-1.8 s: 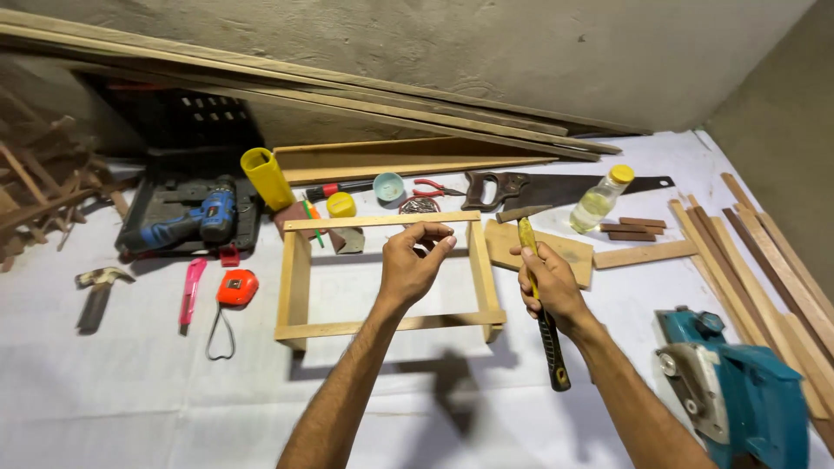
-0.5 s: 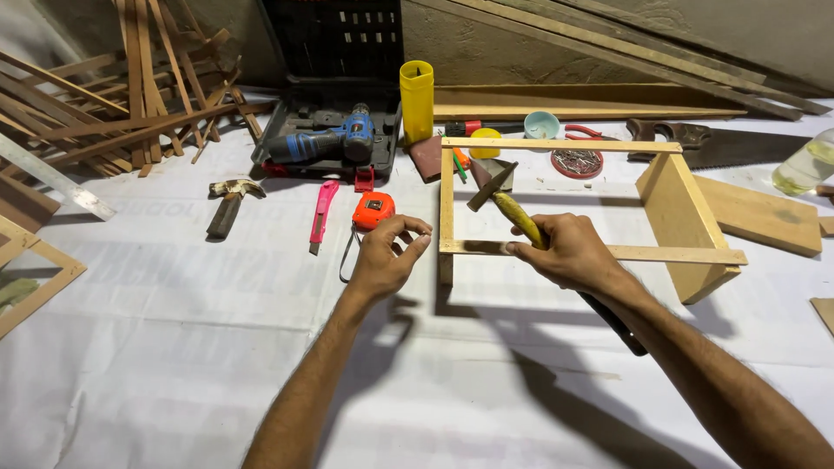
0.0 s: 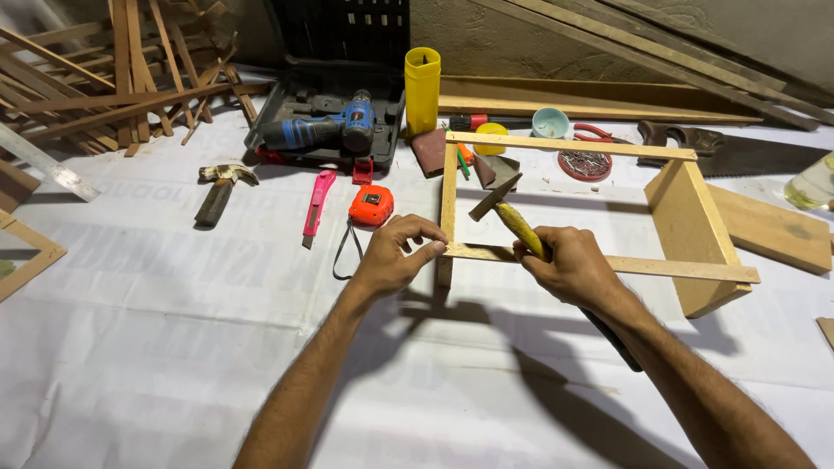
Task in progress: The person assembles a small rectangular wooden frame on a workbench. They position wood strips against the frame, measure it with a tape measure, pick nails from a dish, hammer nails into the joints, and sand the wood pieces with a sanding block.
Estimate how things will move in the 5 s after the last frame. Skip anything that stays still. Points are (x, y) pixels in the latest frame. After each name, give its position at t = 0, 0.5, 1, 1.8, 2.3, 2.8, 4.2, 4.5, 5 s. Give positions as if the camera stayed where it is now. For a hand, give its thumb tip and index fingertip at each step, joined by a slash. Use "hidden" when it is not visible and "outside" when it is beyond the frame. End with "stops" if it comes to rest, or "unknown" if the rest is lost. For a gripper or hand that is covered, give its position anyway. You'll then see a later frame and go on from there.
hammer with yellow and black handle: (537, 248) (534, 247) (530, 247) (537, 236) (518, 263) (511, 253) (507, 261) (519, 248) (622, 194)
left hand: (440, 247)/(442, 244) (440, 250)/(442, 245) (443, 252)/(440, 247) (441, 253)/(440, 248) (441, 259)/(441, 246) (442, 261)/(439, 244) (440, 266)/(440, 247) (445, 262)/(436, 243) (514, 193)/(510, 174)
right hand: (522, 257)/(519, 253) (517, 255)/(522, 257) (517, 255)/(527, 251) (524, 242)/(518, 193) (514, 275)/(490, 228) (511, 270)/(486, 221) (503, 277)/(469, 236) (511, 265)/(487, 213) (617, 205)/(597, 165)

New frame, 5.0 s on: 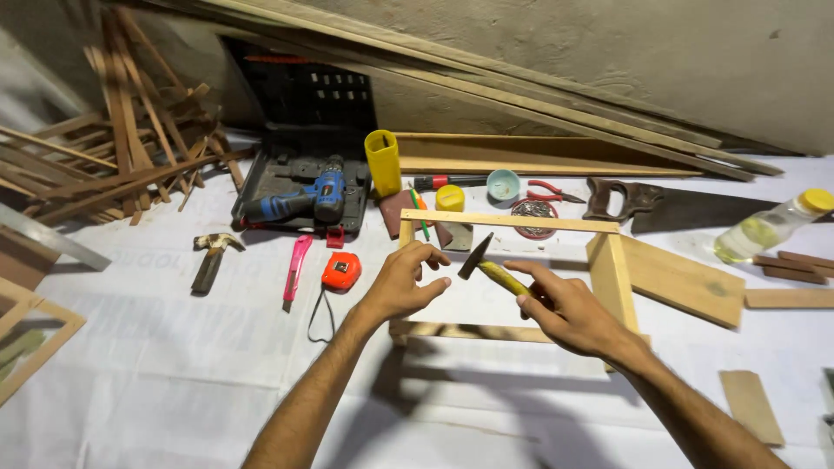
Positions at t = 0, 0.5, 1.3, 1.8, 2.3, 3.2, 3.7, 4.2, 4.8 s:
hammer with yellow and black handle: (524, 292) (739, 315) (784, 374) (775, 371) stops
left hand: (446, 281)/(444, 263) (641, 276)/(645, 246) (741, 312)/(750, 296) (714, 286)/(721, 264) (626, 350)/(608, 330) (632, 370)/(609, 345) stops
right hand: (522, 298)/(510, 260) (703, 304)/(687, 276) (784, 349)/(789, 349) (744, 313)/(757, 313) (627, 301)/(633, 302) (605, 303)/(610, 309) (603, 302)/(611, 313) (601, 300)/(610, 313) (603, 299)/(609, 306)

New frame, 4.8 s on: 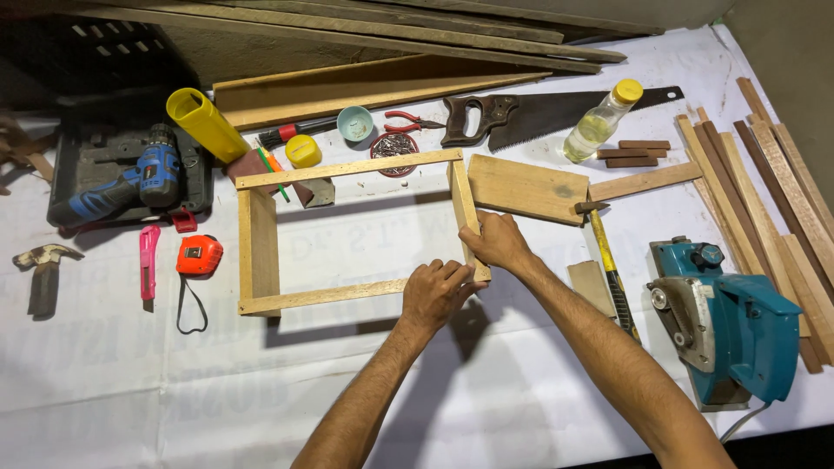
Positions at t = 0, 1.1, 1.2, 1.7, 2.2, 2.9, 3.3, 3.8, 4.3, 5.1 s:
orange tape measure: (199, 255) (199, 255) (199, 255) (202, 262) (179, 264) (251, 216) (356, 218) (384, 229) (499, 240) (524, 242)
left hand: (484, 289)/(466, 273) (208, 287)/(188, 276) (166, 299)/(146, 289) (177, 279)/(161, 262) (136, 264)/(145, 255) (178, 218)/(185, 219) (315, 214)/(303, 194) (341, 228)/(345, 229) (253, 285)/(251, 288) (264, 289)/(259, 292)
right hand: (464, 228)/(473, 231) (247, 245)/(247, 232) (203, 260)/(209, 239) (204, 282)/(183, 242) (164, 293)/(120, 241) (213, 216)/(221, 207) (350, 167)/(312, 200) (346, 237)/(336, 209) (479, 252)/(469, 252) (504, 252)/(499, 242)

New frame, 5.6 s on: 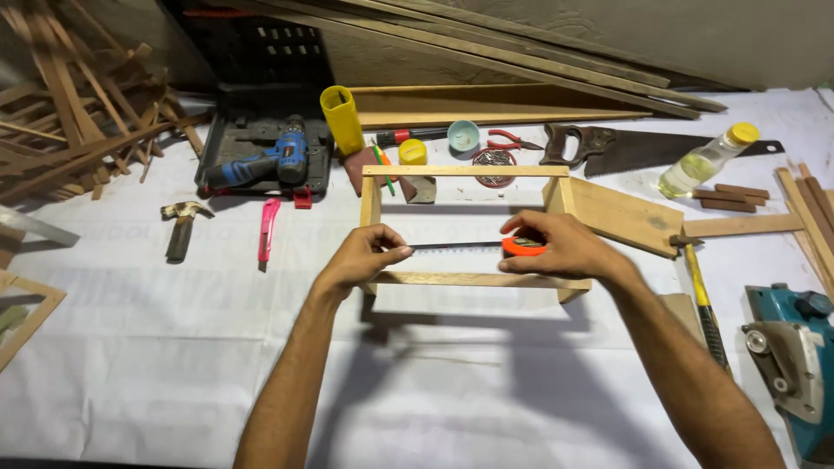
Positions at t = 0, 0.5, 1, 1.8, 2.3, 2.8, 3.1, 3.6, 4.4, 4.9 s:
orange tape measure: (524, 246) (332, 241) (294, 242) stops
reddish-brown sanding block: (360, 169) (360, 169) (360, 169) (360, 169) (360, 169) (360, 169) (360, 169) (360, 169) (358, 185) (324, 167)
left hand: (409, 252)/(404, 251) (313, 245)/(315, 226) (288, 245)/(271, 230) (311, 216)/(298, 205) (430, 201)/(425, 191) (497, 205)/(492, 199) (417, 211)/(411, 208) (320, 192)/(315, 193) (356, 192)/(344, 198) (295, 187)/(293, 184)
right hand: (505, 270)/(509, 235) (323, 281)/(308, 223) (295, 257)/(281, 216) (325, 234)/(326, 203) (450, 229)/(460, 200) (530, 223)/(539, 197) (477, 229)/(482, 210) (392, 171)/(404, 155) (373, 166)/(383, 156) (366, 150)/(366, 150)

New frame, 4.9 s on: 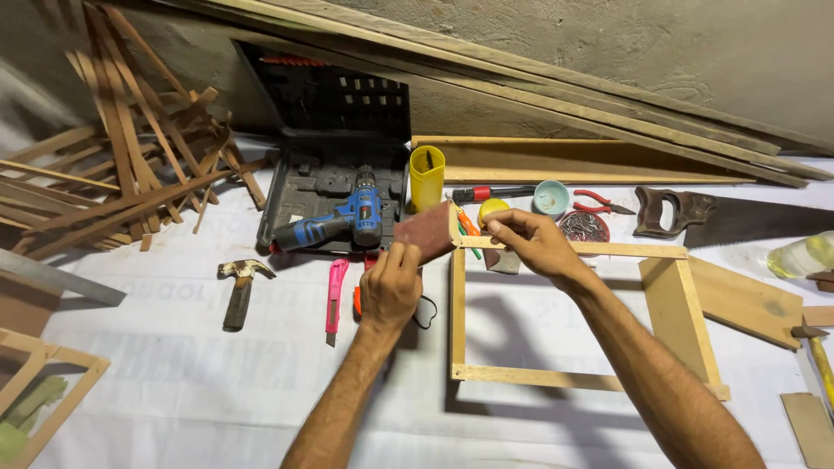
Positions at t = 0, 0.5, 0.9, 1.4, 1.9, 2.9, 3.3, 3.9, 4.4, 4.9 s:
reddish-brown sanding block: (425, 233) (505, 267) (555, 279) (583, 277) (546, 274) (413, 275) (400, 273) stops
grey-beige folded sandpaper: (805, 425) (805, 425) (805, 425) (805, 425) (805, 425) (805, 425) (805, 425) (804, 435) (803, 443) (798, 396)
left hand: (406, 263)/(409, 261) (490, 296)/(468, 297) (585, 336)/(560, 314) (627, 350)/(620, 307) (552, 296)/(541, 276) (414, 281)/(392, 249) (531, 264)/(519, 225) (797, 347)/(799, 310) (788, 423)/(795, 397) (810, 396)/(795, 385)
right hand: (493, 227)/(483, 222) (565, 272)/(533, 248) (639, 275)/(588, 259) (621, 309)/(596, 286) (596, 293)/(578, 275) (424, 263)/(445, 238) (542, 264)/(558, 231) (816, 325)/(828, 298) outside/(833, 392) (832, 395)/(822, 378)

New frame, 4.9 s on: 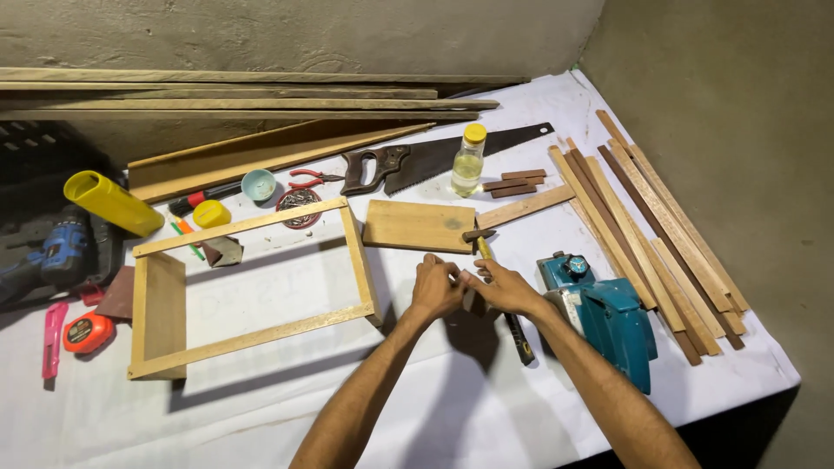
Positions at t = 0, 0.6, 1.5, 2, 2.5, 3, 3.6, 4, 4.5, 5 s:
grey-beige folded sandpaper: (464, 284) (395, 229) (130, 345) (147, 322) (212, 301) (152, 321) (78, 365) (78, 334) stops
left hand: (464, 281)/(457, 277) (376, 241)/(335, 222) (132, 348)/(131, 338) (121, 322)/(116, 314) (184, 285)/(189, 279) (148, 324)/(143, 307) (73, 381)/(74, 355) (83, 343)/(90, 315) (76, 344)/(86, 311) (74, 360)/(87, 321)
right hand: (465, 276)/(479, 264) (417, 231)/(409, 227) (165, 345)/(152, 324) (188, 326)/(170, 310) (231, 307)/(225, 300) (194, 318)/(162, 304) (143, 372)/(83, 357) (136, 325)/(77, 320) (141, 318)/(91, 317) (152, 330)/(92, 326)

